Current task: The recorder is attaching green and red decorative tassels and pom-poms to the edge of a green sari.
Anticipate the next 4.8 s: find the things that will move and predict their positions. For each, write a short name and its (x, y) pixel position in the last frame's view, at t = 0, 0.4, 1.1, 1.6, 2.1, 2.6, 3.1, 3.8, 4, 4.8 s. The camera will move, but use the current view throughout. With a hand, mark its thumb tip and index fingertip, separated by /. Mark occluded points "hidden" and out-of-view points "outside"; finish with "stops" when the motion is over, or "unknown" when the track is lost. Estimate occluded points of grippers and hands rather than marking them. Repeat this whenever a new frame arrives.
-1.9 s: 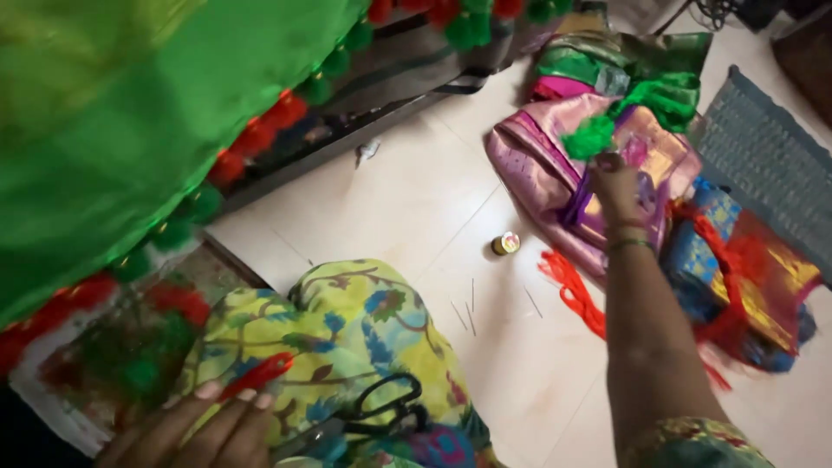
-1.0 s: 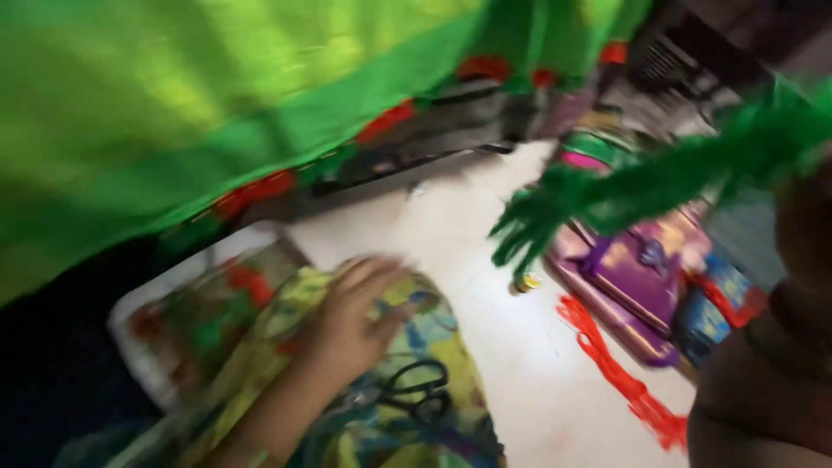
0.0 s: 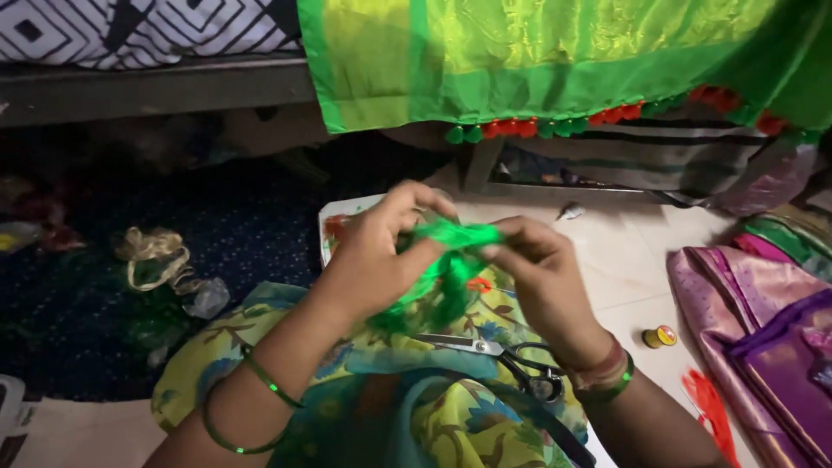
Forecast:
thick green thread skein: (442, 260) (430, 278) (449, 250) (437, 280) (435, 268) (447, 279) (459, 286) (440, 277) (430, 274) (422, 229)
left hand: (441, 243)/(446, 218) (449, 232)/(451, 197) (422, 277)/(417, 262) (435, 275)/(443, 232) (442, 270)/(434, 245) (443, 273)/(440, 260) (447, 281)/(444, 273) (410, 259)/(419, 253) (417, 265)/(423, 253) (433, 234)/(452, 221)
right hand: (491, 254)/(485, 236) (496, 261)/(494, 208) (547, 256)/(533, 249) (455, 268)/(453, 246) (455, 279)/(452, 256) (472, 277)/(466, 260) (479, 280)/(477, 254) (468, 282)/(465, 256) (472, 280)/(461, 256) (424, 259)/(413, 220)

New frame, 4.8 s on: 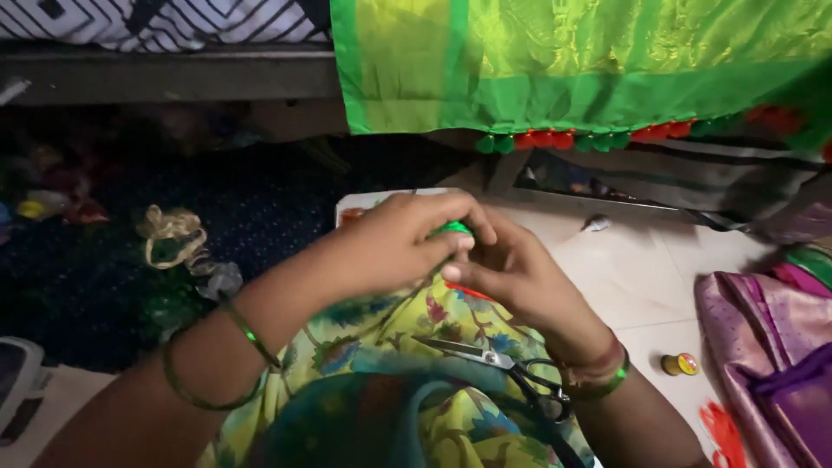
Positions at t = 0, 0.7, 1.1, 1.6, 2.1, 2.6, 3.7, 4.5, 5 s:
thick green thread skein: (452, 234) (373, 261) (403, 281) (454, 257) (378, 247) (418, 238) (421, 209) (416, 246) (414, 255)
left hand: (465, 241)/(485, 229) (233, 320)/(239, 299) (370, 335)/(375, 239) (444, 253)/(421, 242) (472, 173)/(425, 171) (471, 165)/(446, 150) (453, 154)/(453, 147) (456, 213)/(455, 200) (443, 220)/(438, 215)
right hand: (453, 266)/(443, 224) (528, 239)/(526, 264) (469, 259)/(471, 287) (576, 287)/(563, 289) (476, 216)/(470, 207) (486, 194)/(484, 191) (534, 206)/(525, 202) (488, 236)/(477, 224) (570, 241)/(565, 245)

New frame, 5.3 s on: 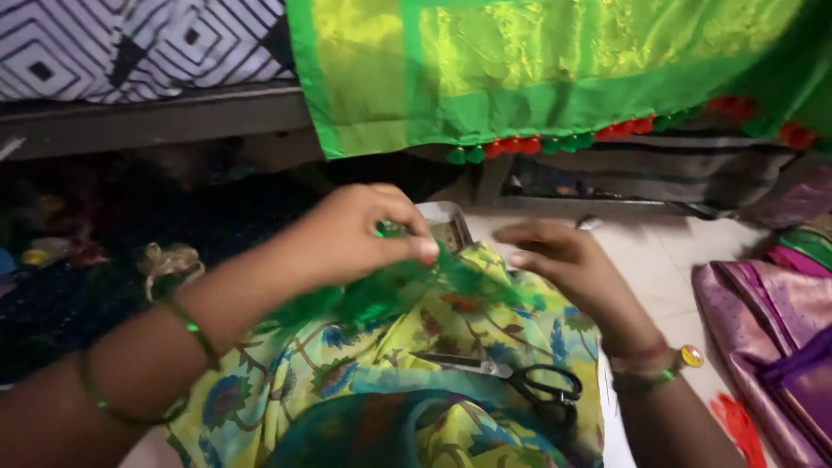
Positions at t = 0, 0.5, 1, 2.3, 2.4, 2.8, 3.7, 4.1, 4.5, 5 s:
thick green thread skein: (377, 289) (371, 327) (368, 325) (458, 279) (643, 239) (597, 248) (405, 286) (447, 246) (416, 238) (423, 320)
thin green thread strand bundle: hidden (452, 301) (429, 267) (275, 228) (339, 197) (315, 231) (183, 420) stops
left hand: (433, 256)/(430, 251) (381, 305)/(376, 325) (391, 281)/(390, 300) (257, 176)/(262, 182) (225, 158)/(228, 163) (249, 177)/(251, 186) (423, 318)/(391, 225) (408, 283)/(399, 281) (398, 212)/(375, 228) (387, 383)/(411, 292)
right hand: (515, 260)/(503, 241) (523, 296)/(518, 304) (498, 253)/(503, 258) (628, 237)/(613, 249) (691, 212)/(675, 224) unknown

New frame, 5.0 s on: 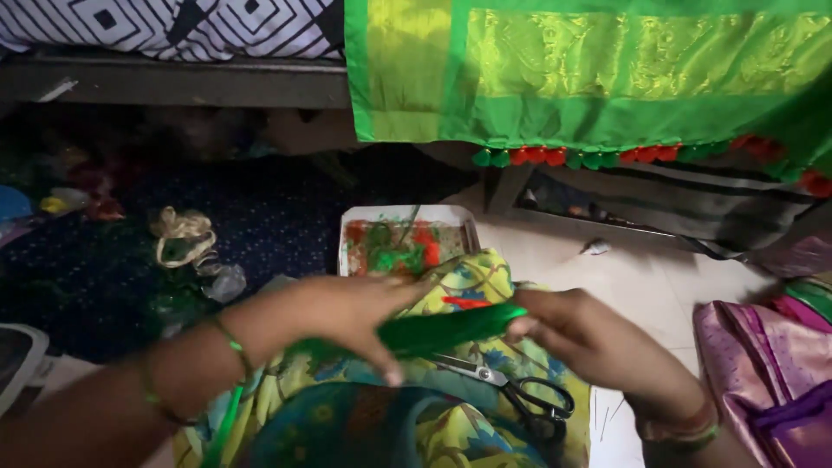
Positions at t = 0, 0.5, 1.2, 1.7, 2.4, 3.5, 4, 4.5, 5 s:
thick green thread skein: (435, 331) (422, 262) (414, 320) (427, 327) (465, 331) hidden outside outside hidden
thin green thread strand bundle: (229, 416) (229, 416) (229, 416) (229, 416) (229, 416) (229, 416) (229, 416) (230, 331) (433, 290)
left hand: (393, 389)/(425, 301) (419, 240)/(426, 276) (433, 280)/(443, 311) (443, 309)/(445, 352) (464, 330)/(458, 359) unknown
right hand: (512, 326)/(515, 332) (505, 300)/(504, 299) (462, 279)/(441, 265) (464, 310)/(441, 276) (506, 293)/(433, 298) (480, 266)/(472, 268) (463, 282)/(455, 292) (457, 289)/(447, 300) (444, 349)/(432, 344)

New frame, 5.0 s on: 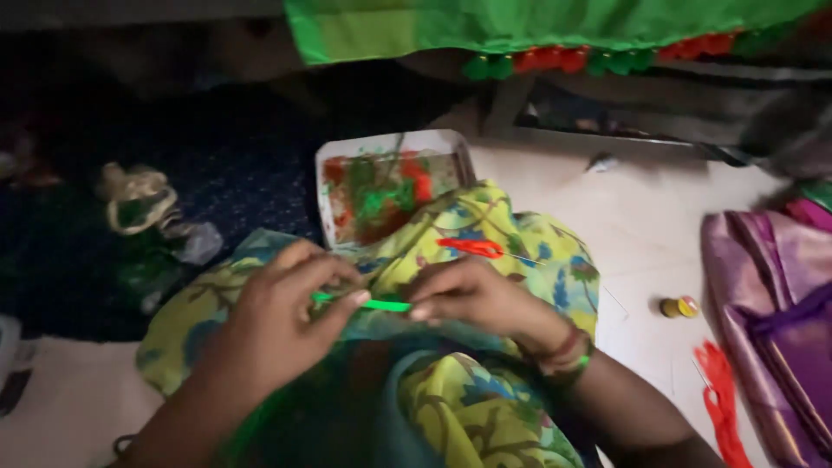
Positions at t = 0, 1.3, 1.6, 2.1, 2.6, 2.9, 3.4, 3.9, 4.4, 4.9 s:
thin green thread strand bundle: (358, 303) (517, 256) (525, 255) (522, 272) (521, 269) (499, 275) (407, 250) (373, 248) (413, 249) (389, 234)
black-handled scissors: (493, 315) (493, 315) (493, 315) (493, 315) (493, 315) (493, 315) (493, 315) (493, 315) (493, 315) (517, 333)
light blue comb: hidden hidden (553, 289) (571, 250) (589, 267) (569, 281) hidden hidden hidden hidden
left hand: (363, 300)/(357, 284) (471, 271)/(464, 269) (472, 272)/(466, 271) (464, 292)/(459, 289) (453, 293)/(449, 291) (458, 292)/(451, 292) (355, 253)/(352, 250) (480, 273)/(487, 252) (456, 269)/(456, 264) (414, 205)/(407, 207)
right hand: (421, 309)/(408, 303) (473, 352)/(455, 329) (573, 334)/(577, 316) (592, 300)/(601, 294) (596, 305)/(594, 303) (556, 279)/(552, 265) (503, 275)/(497, 287) (486, 276)/(478, 279) (500, 268)/(495, 269) (553, 377)/(549, 342)

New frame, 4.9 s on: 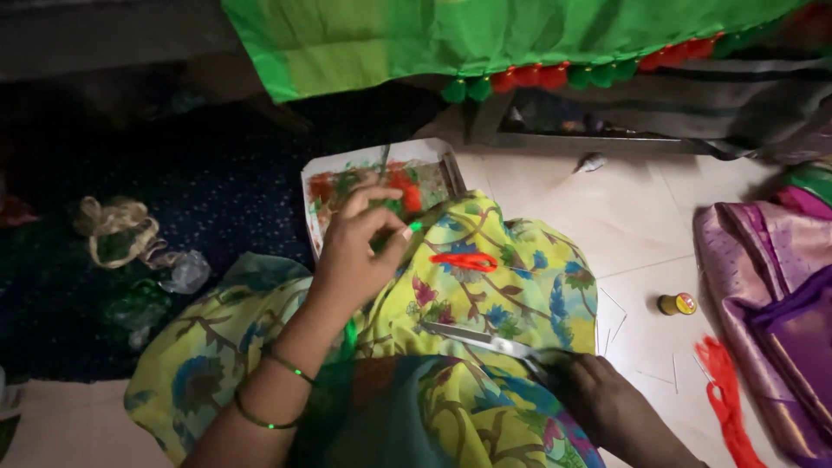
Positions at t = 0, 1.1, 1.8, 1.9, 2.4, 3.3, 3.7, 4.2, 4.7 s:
thin green thread strand bundle: (370, 286) (356, 274) (386, 272) (381, 255) (352, 276) (331, 274) stops
black-handled scissors: (517, 350) (496, 297) (494, 344) stops
sewing needle: (612, 300) (612, 300) hidden hidden hidden (442, 279) (440, 281) (446, 285) (464, 272)
left hand: (402, 233)/(395, 236) (374, 227)/(370, 229) (411, 231)/(410, 225) (422, 244)/(422, 243) (429, 252)/(430, 249) (428, 267)/(431, 262) (428, 270)/(430, 265) (440, 282)/(440, 281) (455, 292)/(454, 279)
right hand: (557, 395)/(551, 358) (505, 368)/(515, 357) (630, 281)/(631, 281) (620, 292)/(625, 294) (629, 287)/(635, 288) (460, 298)/(454, 287) (455, 298)/(451, 288) (454, 294)/(452, 277) (462, 273)/(463, 273)

